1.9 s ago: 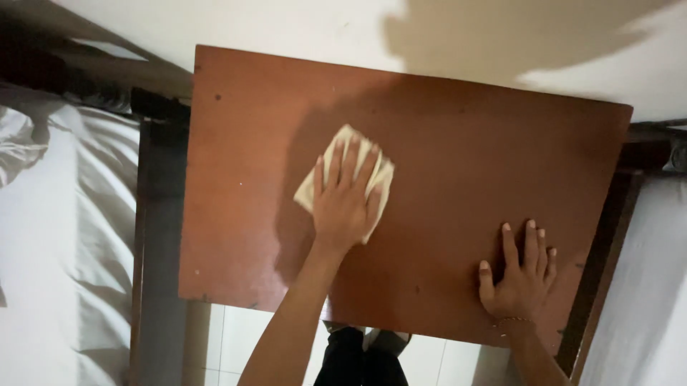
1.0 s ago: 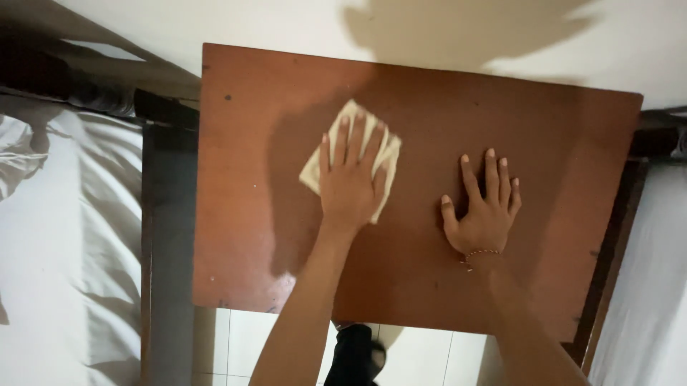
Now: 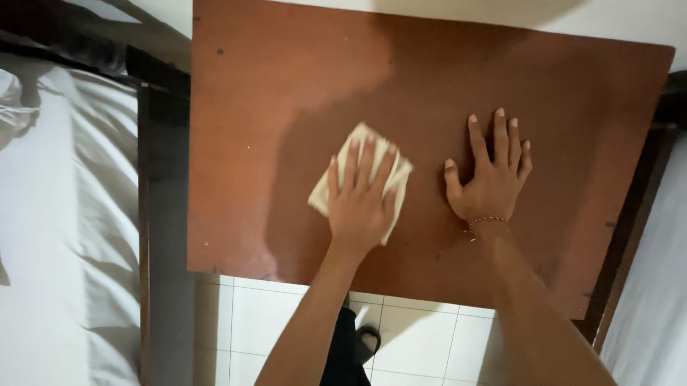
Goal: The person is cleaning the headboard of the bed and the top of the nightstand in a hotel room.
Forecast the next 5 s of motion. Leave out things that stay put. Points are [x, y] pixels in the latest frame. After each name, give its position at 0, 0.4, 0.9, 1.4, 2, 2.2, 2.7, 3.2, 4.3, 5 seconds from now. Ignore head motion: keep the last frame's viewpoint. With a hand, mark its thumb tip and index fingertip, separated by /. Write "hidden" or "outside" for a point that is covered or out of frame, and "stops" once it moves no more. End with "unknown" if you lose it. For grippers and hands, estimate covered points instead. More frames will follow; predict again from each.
cream cleaning cloth: [362, 182] [366, 227] [356, 186] [346, 152] [350, 185] [360, 261] [331, 202] [326, 149] [334, 81] [326, 94]
left hand: [392, 185]/[392, 147] [393, 234]/[399, 197] [389, 196]/[389, 156] [382, 156]/[377, 118] [385, 188]/[381, 150] [392, 269]/[390, 237] [362, 212]/[361, 172] [358, 158]/[356, 119] [369, 86]/[357, 36] [358, 92]/[349, 45]

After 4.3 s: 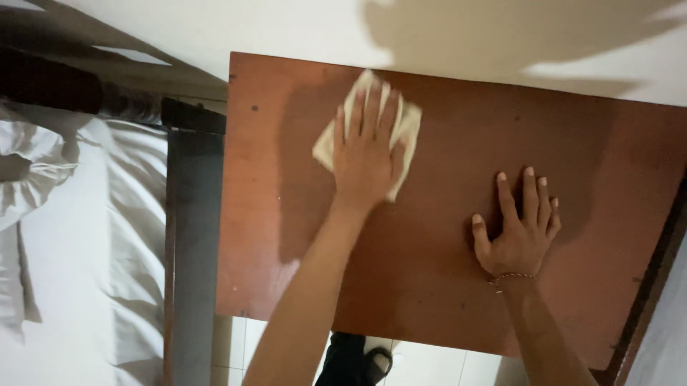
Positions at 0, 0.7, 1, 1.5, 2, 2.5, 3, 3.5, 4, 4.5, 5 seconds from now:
cream cleaning cloth: [368, 134] [359, 144] [362, 183] [294, 111] [270, 123] [272, 122] [346, 123] [343, 118] [316, 113] [256, 117] [272, 160]
left hand: [401, 139]/[391, 96] [389, 144]/[383, 103] [390, 186]/[381, 147] [323, 106]/[310, 68] [308, 115]/[294, 79] [296, 110]/[272, 72] [367, 114]/[347, 75] [380, 119]/[363, 72] [337, 94]/[326, 66] [281, 117]/[264, 71] [302, 157]/[274, 120]
right hand: [476, 214]/[501, 178] [472, 212]/[496, 175] [469, 204]/[493, 167] [471, 205]/[495, 167] [474, 204]/[495, 164] [476, 201]/[498, 161] [480, 196]/[501, 155] [477, 195]/[499, 155] [478, 190]/[500, 150] [484, 191]/[504, 149] [487, 189]/[508, 147]

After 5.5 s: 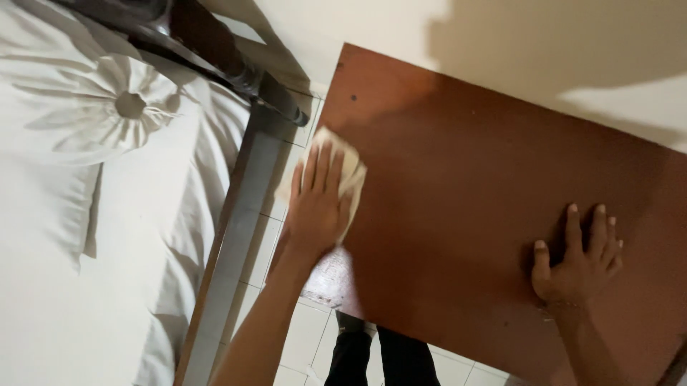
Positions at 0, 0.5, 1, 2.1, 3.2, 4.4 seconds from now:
cream cleaning cloth: [324, 184] [323, 205] [343, 186] [372, 158] [413, 152] [454, 173]
left hand: [351, 190]/[341, 150] [349, 214]/[345, 176] [366, 198]/[360, 160] [400, 169]/[401, 131] [439, 165]/[444, 128] [482, 187]/[491, 153]
right hand: [539, 243]/[574, 210] [539, 247]/[573, 214] [537, 247]/[573, 213] [536, 251]/[572, 223] [534, 261]/[571, 236] [526, 276]/[574, 247]

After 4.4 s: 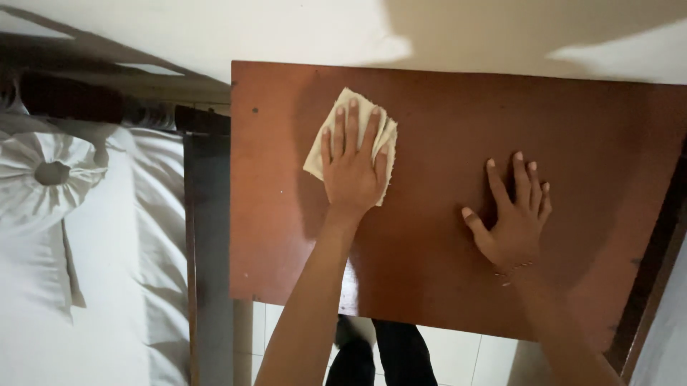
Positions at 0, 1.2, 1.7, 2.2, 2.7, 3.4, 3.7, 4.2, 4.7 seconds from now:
cream cleaning cloth: [352, 145] [349, 292] [349, 259] [343, 218] [318, 219] [306, 207] [305, 291] [301, 268] [284, 238]
left hand: [383, 147]/[376, 111] [376, 295]/[371, 265] [377, 265]/[371, 231] [370, 226]/[371, 193] [352, 222]/[347, 188] [338, 211]/[331, 176] [334, 291]/[331, 261] [329, 268]/[323, 236] [310, 241]/[303, 207]
right hand: [462, 211]/[492, 165] [413, 195]/[418, 163] [413, 194]/[418, 163] [410, 196]/[417, 163] [403, 195]/[410, 161] [403, 195]/[409, 161] stops

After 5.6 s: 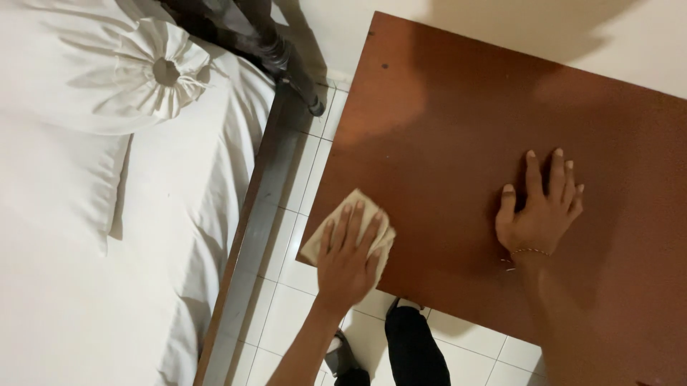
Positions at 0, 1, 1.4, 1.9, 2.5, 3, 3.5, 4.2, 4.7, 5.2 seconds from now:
cream cleaning cloth: [350, 240] [337, 211] [344, 184] [349, 206] [370, 224] [267, 121] outside outside outside outside
left hand: [379, 245]/[382, 213] [359, 224]/[367, 193] [368, 189]/[373, 155] [379, 207]/[381, 173] [383, 227]/[394, 195] unknown
right hand: [510, 189]/[533, 154] [517, 190]/[542, 157] [513, 189]/[538, 154] [524, 183]/[548, 151] [533, 168]/[562, 129] [469, 130]/[503, 69] outside outside outside outside

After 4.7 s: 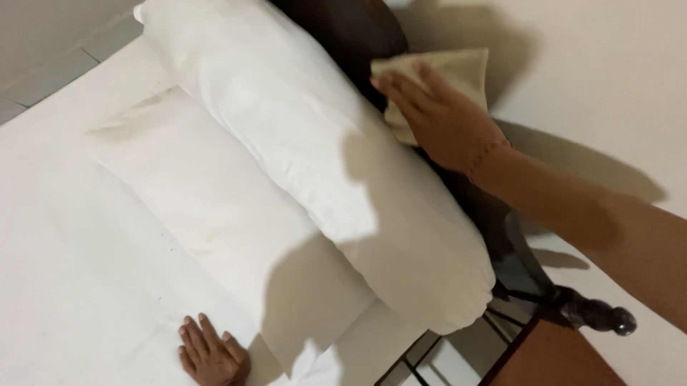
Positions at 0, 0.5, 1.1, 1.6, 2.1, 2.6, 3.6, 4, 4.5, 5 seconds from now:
cream cleaning cloth: [432, 94] [445, 122] [491, 110] [526, 250] [518, 228] [519, 260] [567, 352] [626, 269] [666, 274] [633, 292]
left hand: [223, 329]/[201, 316] [223, 335]/[200, 320] [234, 325]/[211, 307] [235, 341]/[211, 332] unknown
right hand: [412, 127]/[395, 90] [430, 159]/[412, 133] [495, 143]/[487, 101] [522, 269]/[529, 237] [521, 248]/[549, 206] [503, 279]/[506, 248] [557, 331]/[551, 325] [624, 290]/[607, 274] outside/[647, 294] [621, 302]/[610, 274]

